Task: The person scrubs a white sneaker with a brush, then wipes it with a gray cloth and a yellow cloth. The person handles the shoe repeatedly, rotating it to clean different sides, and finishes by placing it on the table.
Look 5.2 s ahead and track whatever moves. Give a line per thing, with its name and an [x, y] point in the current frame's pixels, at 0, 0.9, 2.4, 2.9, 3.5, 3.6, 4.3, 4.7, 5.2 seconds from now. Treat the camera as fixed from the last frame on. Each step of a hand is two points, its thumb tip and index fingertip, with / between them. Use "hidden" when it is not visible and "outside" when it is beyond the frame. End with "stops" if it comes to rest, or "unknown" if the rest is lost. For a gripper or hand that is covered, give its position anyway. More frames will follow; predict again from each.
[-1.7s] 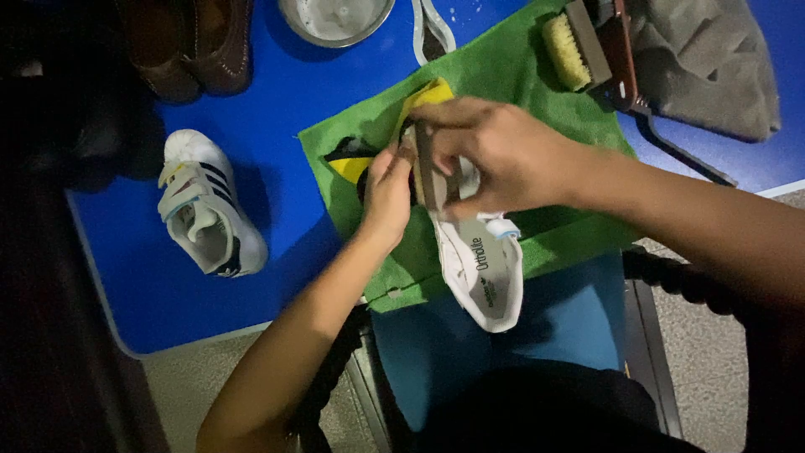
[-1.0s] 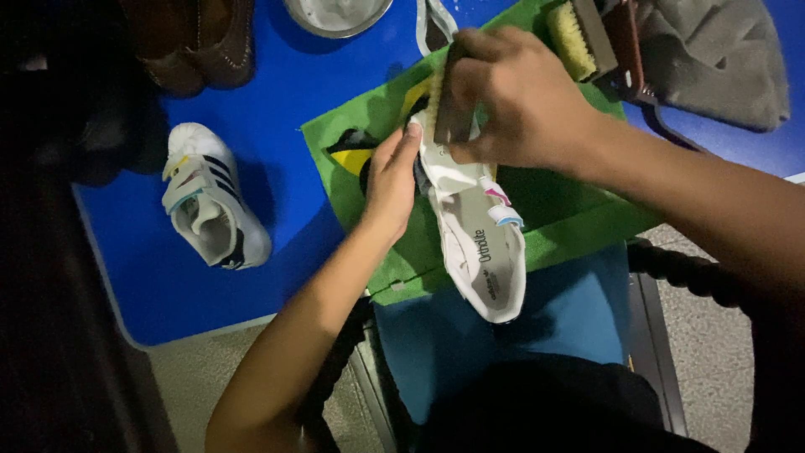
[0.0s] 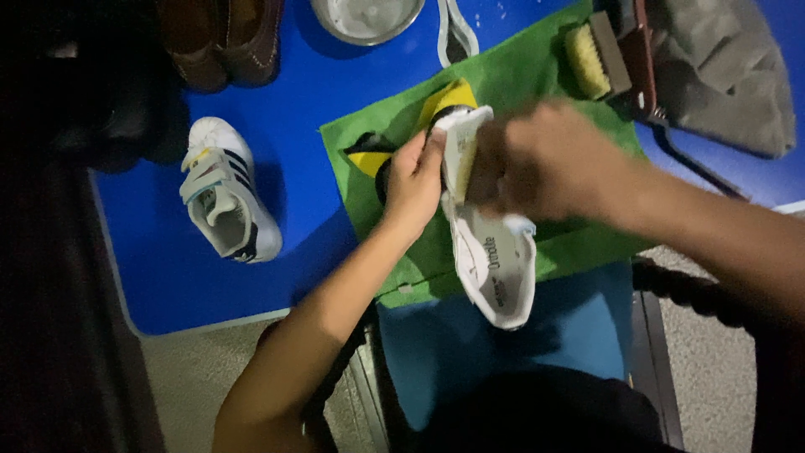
small wooden scrub brush: [473, 166] [484, 105] [494, 108] [500, 107] [475, 120] [495, 97] [474, 153] [477, 148] [505, 118]
left hand: [440, 125]/[456, 146] [438, 136]/[447, 154] [446, 140]/[448, 161] [441, 139]/[445, 151] [445, 144]/[448, 123] [449, 146]/[444, 168] [441, 144]/[447, 155] [439, 137]/[448, 151] [446, 138]/[447, 160]
right hand: [476, 204]/[502, 181] [472, 144]/[504, 84] [483, 144]/[523, 80] [491, 148]/[531, 91] [462, 142]/[509, 95] [474, 120]/[533, 77] [467, 188]/[501, 126] [467, 183]/[512, 111] [494, 157]/[540, 70]

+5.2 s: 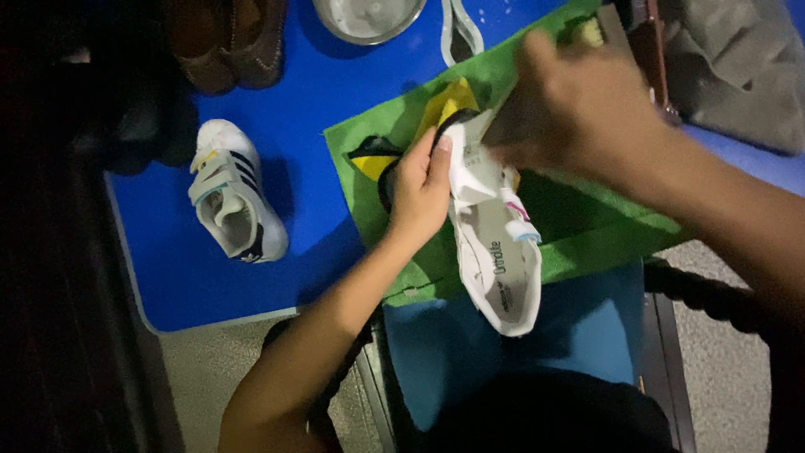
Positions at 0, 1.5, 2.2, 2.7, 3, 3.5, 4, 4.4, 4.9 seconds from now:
small wooden scrub brush: [506, 120] [553, 101] stops
gray and yellow two-sided cloth: [409, 133] [365, 172] [432, 174] [459, 127] [453, 95] [434, 123] [430, 132] [450, 124] [428, 132]
left hand: [445, 141]/[447, 163] [272, 178]/[313, 113] [270, 148]/[265, 117] [325, 148]/[290, 108] [425, 131]/[403, 130] [445, 149]/[434, 125] [413, 153]/[374, 126] [427, 154]/[395, 190] [405, 167]/[408, 166]
right hand: [494, 160]/[539, 72] [451, 114]/[388, 36] [549, 87]/[526, 79] [530, 86]/[519, 60] [456, 114]/[457, 103] [470, 129]/[472, 132] [470, 145]/[493, 147] [512, 92]/[540, 80] [469, 149]/[464, 143]

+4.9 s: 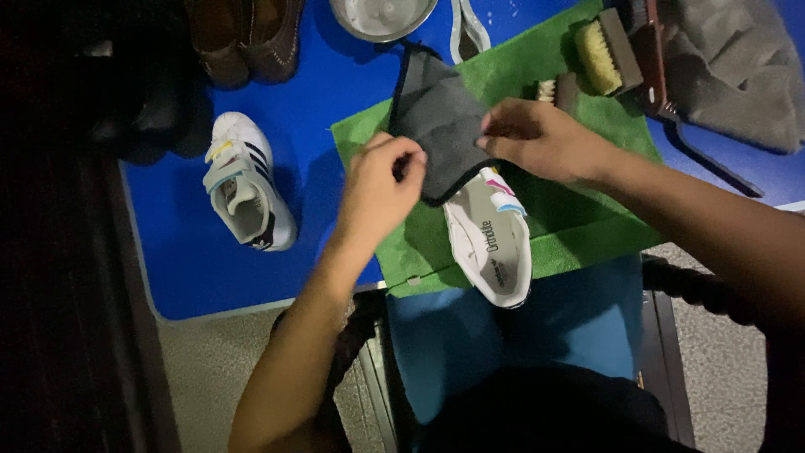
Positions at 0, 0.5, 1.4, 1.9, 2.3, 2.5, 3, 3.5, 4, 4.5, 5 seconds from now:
gray and yellow two-sided cloth: [440, 123] [422, 104] [430, 107] [439, 119] [440, 122] [447, 121] [455, 120] [463, 121] [463, 123] [451, 121] [460, 112]
left hand: [418, 156]/[420, 155] [447, 160]/[398, 86] [446, 144]/[445, 133] [466, 189]/[434, 131] [467, 182]/[451, 159] [464, 171]/[453, 158] [444, 163]/[425, 117] [436, 146]/[441, 139] [439, 150]/[425, 121] [455, 150]/[447, 124] [435, 132]/[440, 135]
right hand: [479, 140]/[474, 135] [497, 162]/[463, 123] [475, 140]/[475, 131] [484, 182]/[453, 106] [492, 179]/[475, 123] [486, 160]/[493, 141] [480, 146]/[466, 99] [473, 123]/[509, 143] [469, 123]/[480, 142] [479, 133]/[456, 103] [483, 97]/[484, 106]

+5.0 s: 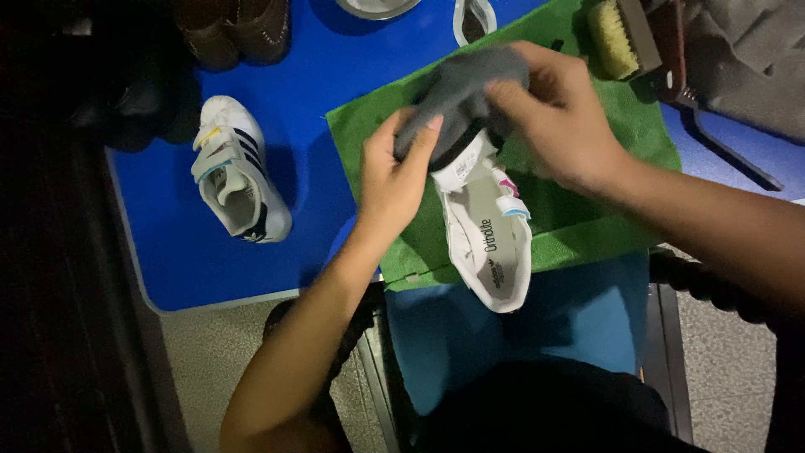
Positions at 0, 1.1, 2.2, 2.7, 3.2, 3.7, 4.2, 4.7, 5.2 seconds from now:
gray and yellow two-sided cloth: [460, 101] [458, 115] [447, 116] [460, 103] [445, 123] [473, 97] [477, 94] [489, 65] [476, 129]
left hand: [434, 123]/[439, 126] [453, 159]/[443, 182] [460, 176]/[454, 188] [469, 162]/[451, 188] [457, 172]/[450, 193] [468, 168]/[455, 191] [462, 177]/[444, 185] [425, 142]/[418, 154] [408, 169]/[424, 112]
right hand: [486, 85]/[487, 95] [480, 148]/[480, 129] [482, 189]/[452, 160] [524, 138]/[502, 127] [473, 176]/[456, 120] [512, 106]/[504, 39] [518, 104]/[509, 47] [563, 59]/[552, 23] [494, 199]/[501, 115]

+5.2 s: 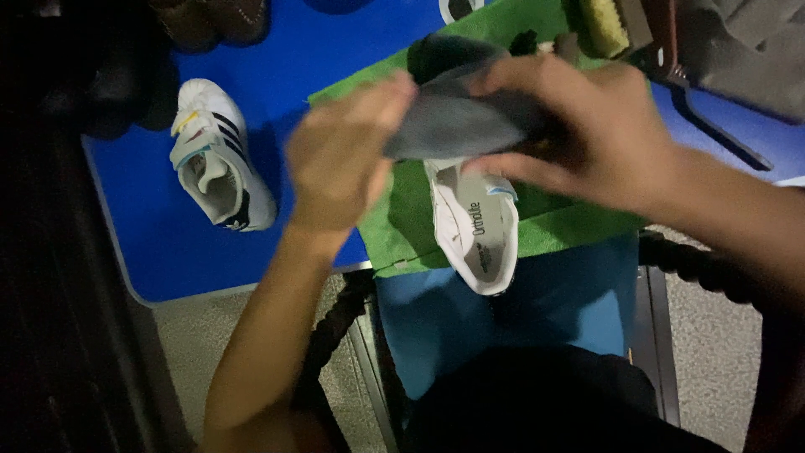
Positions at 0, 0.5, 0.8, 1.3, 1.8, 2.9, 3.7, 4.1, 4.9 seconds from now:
white sneaker with velcro straps: [474, 214] [474, 214] [475, 215] [473, 210] [474, 214] [475, 133] [472, 141] [455, 133] [474, 133]
gray and yellow two-sided cloth: [459, 107] [432, 108] [434, 117] [429, 107] [418, 119] [359, 98] [387, 115] [393, 119] [407, 123]
left hand: [389, 150]/[406, 90] [433, 150]/[404, 77] [434, 155]/[433, 119] [433, 139]/[429, 100] [374, 126]/[391, 145] [323, 85]/[349, 75] [457, 164]/[415, 126] [430, 161]/[406, 102] [434, 168]/[408, 170]
right hand: [479, 181]/[485, 91] [476, 116]/[479, 99] [457, 152]/[443, 114] [461, 113]/[486, 116] [488, 62]/[453, 61] [510, 111]/[531, 106] [486, 173]/[449, 91] [454, 163]/[437, 132] [483, 178]/[438, 87]

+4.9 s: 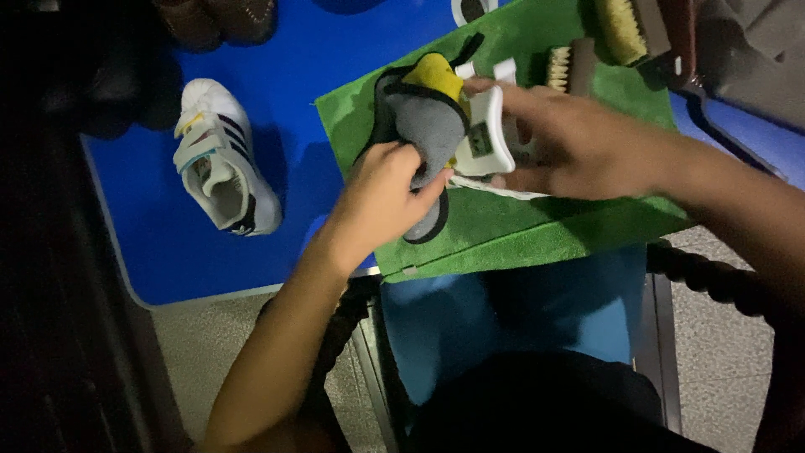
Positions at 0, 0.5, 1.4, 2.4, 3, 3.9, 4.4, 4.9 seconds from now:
white sneaker with velcro straps: [493, 141] [502, 133] [516, 75] [560, 161] [533, 220] [524, 234] [515, 214] [515, 212]
gray and yellow two-sided cloth: [421, 128] [410, 131] [388, 124] [399, 114] [447, 143] [438, 144] [420, 165] [435, 165]
left hand: [448, 175]/[421, 176] [412, 128]/[406, 115] [264, 169]/[306, 107] [350, 122]/[378, 97] [475, 192]/[468, 131] [475, 189]/[462, 187] [390, 120]/[405, 128] [449, 162]/[438, 191]
right hand: [502, 187]/[457, 93] [526, 150]/[478, 70] [564, 47]/[548, 38] [567, 46]/[548, 51] [517, 133]/[503, 140] [538, 140]/[521, 151] [546, 120]/[531, 134] [528, 135]/[518, 145]

